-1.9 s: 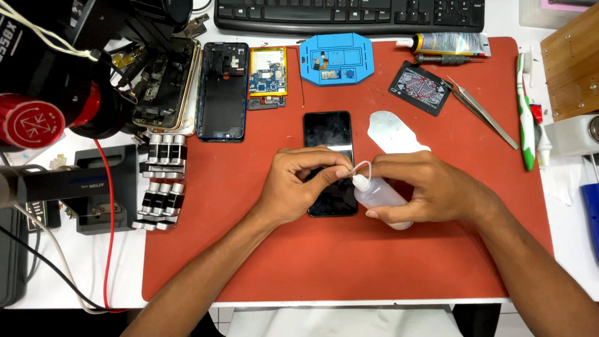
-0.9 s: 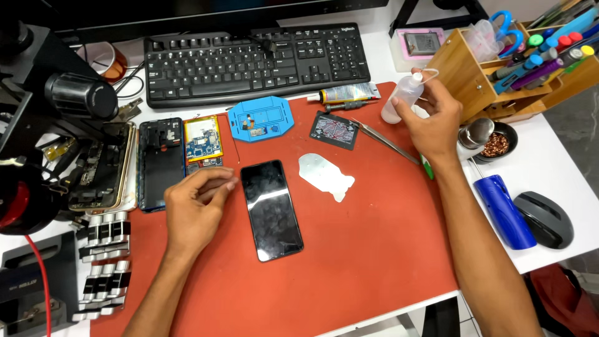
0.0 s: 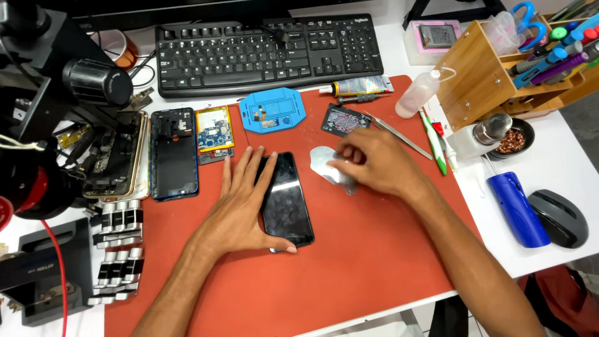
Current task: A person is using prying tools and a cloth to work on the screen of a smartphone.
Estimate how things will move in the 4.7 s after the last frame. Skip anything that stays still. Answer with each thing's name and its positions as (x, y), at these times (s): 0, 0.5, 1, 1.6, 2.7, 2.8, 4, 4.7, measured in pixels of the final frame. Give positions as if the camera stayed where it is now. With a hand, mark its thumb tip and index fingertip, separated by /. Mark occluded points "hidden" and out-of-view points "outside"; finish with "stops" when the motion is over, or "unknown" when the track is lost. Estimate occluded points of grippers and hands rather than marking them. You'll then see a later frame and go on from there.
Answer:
thin flat metal prying tool: (330, 168) (325, 167) (327, 124) (316, 153) (311, 155) (312, 157) (338, 221) (317, 171)
left hand: (296, 253)/(274, 153) (297, 261)/(279, 156) (301, 249)/(288, 158) (311, 249)/(285, 163) stops
right hand: (335, 152)/(342, 146) (320, 187)/(336, 158) (313, 142)/(311, 126) (300, 154)/(304, 158) (299, 159)/(311, 169) (300, 165)/(313, 174) (327, 224)/(347, 243) (310, 174)/(328, 188)

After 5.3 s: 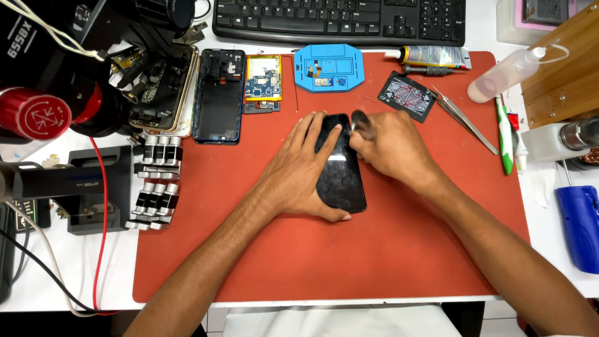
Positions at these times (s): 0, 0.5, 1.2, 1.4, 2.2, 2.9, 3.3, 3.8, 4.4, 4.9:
thin flat metal prying tool: (363, 128) (379, 197) (364, 138) (373, 172) (358, 111) (381, 199) (369, 151) (368, 151) (373, 172) (372, 163)
right hand: (352, 135)/(362, 145) (372, 198)/(388, 220) (354, 143)/(369, 155) (362, 179)/(380, 193) (347, 117)/(360, 134) (369, 203)/(383, 226) (357, 156)/(372, 173) (354, 157)/(367, 176) (361, 175)/(378, 196) (360, 168)/(377, 186)

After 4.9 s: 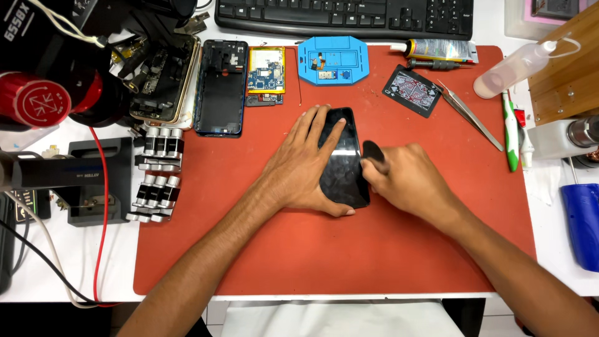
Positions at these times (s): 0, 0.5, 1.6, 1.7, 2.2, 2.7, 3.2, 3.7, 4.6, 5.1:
thin flat metal prying tool: (376, 158) (377, 169) (393, 178) (395, 176) (403, 167) (401, 170) (400, 171) (401, 170) (400, 172) (392, 196)
left hand: (354, 213)/(345, 121) (354, 214)/(344, 122) (355, 215)/(351, 122) (359, 207)/(350, 126) (331, 127)/(331, 125) (348, 125)/(345, 110) (348, 126)/(344, 109) (352, 128)/(343, 109) (324, 105)/(329, 107) (360, 219)/(350, 124)
right hand: (364, 163)/(381, 182) (367, 171)/(384, 191) (377, 174)/(378, 198) (380, 168)/(377, 188) (388, 149)/(386, 143) (384, 154)/(381, 150) (382, 155)/(381, 155) (384, 149)/(384, 153) (381, 151)/(381, 158) (373, 191)/(375, 197)

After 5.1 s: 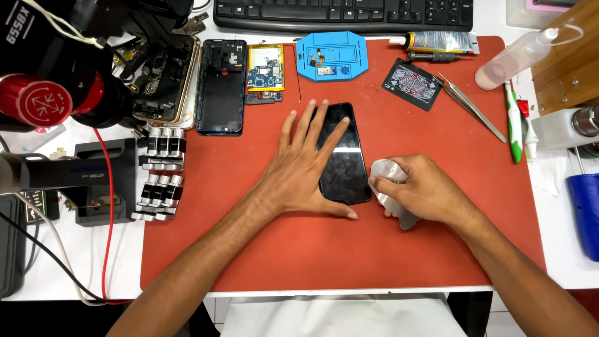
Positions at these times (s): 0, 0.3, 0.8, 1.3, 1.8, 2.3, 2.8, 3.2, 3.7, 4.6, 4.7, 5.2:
thin flat metal prying tool: (391, 189) (392, 195) (383, 180) (364, 113) (381, 175) (376, 155) (366, 108) (376, 162) (382, 183) (363, 105) (366, 110) (382, 189)
left hand: (359, 212)/(347, 118) (359, 219)/(351, 113) (358, 215)/(351, 122) (354, 216)/(341, 117) (356, 214)/(340, 117) (356, 213)/(342, 118) (356, 215)/(341, 118) (355, 215)/(341, 119) (354, 213)/(349, 124) (355, 210)/(335, 114) stops
right hand: (372, 185)/(374, 190) (371, 192)/(373, 197) (364, 185)/(377, 195) (345, 111)/(362, 111) (362, 181)/(377, 182) (364, 154)/(374, 165) (347, 108)/(363, 109) (364, 163)/(377, 170) (369, 185)/(378, 198) (353, 102)/(374, 110) (357, 108)/(363, 123) (371, 187)/(391, 201)

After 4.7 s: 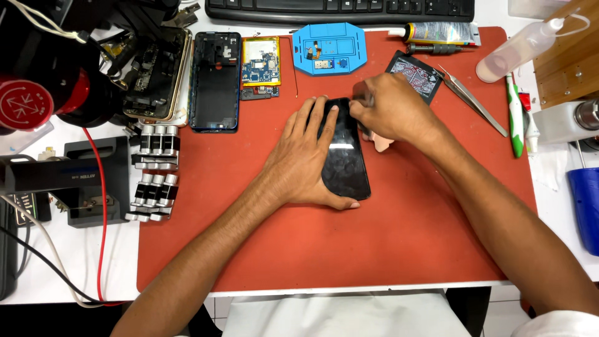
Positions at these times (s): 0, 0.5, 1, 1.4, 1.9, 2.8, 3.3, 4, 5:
thin flat metal prying tool: (367, 103) (384, 184) (364, 133) (356, 102) (380, 184) (378, 165) (369, 143) (369, 151) (360, 129)
right hand: (358, 102)/(364, 117) (373, 183)/(393, 196) (360, 135)/(374, 151) (356, 103)/(363, 117) (370, 183)/(388, 199) (370, 164)/(392, 176) (363, 144)/(379, 162) (363, 151)/(379, 169) (358, 131)/(372, 141)

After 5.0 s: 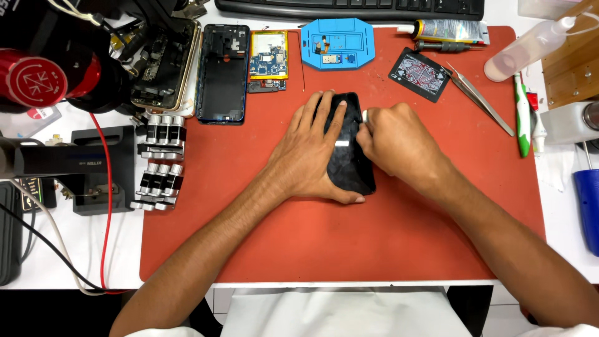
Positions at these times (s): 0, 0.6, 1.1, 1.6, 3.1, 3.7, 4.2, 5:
thin flat metal prying tool: (367, 123) (371, 119) (382, 174) (365, 93) (361, 87) (380, 177) (371, 137) (366, 116)
right hand: (365, 125)/(379, 136) (369, 117)/(381, 132) (376, 173)/(394, 192) (361, 92)/(376, 105) (362, 89)/(370, 108) (375, 175)/(393, 197) (366, 140)/(383, 159) (365, 119)/(377, 138)

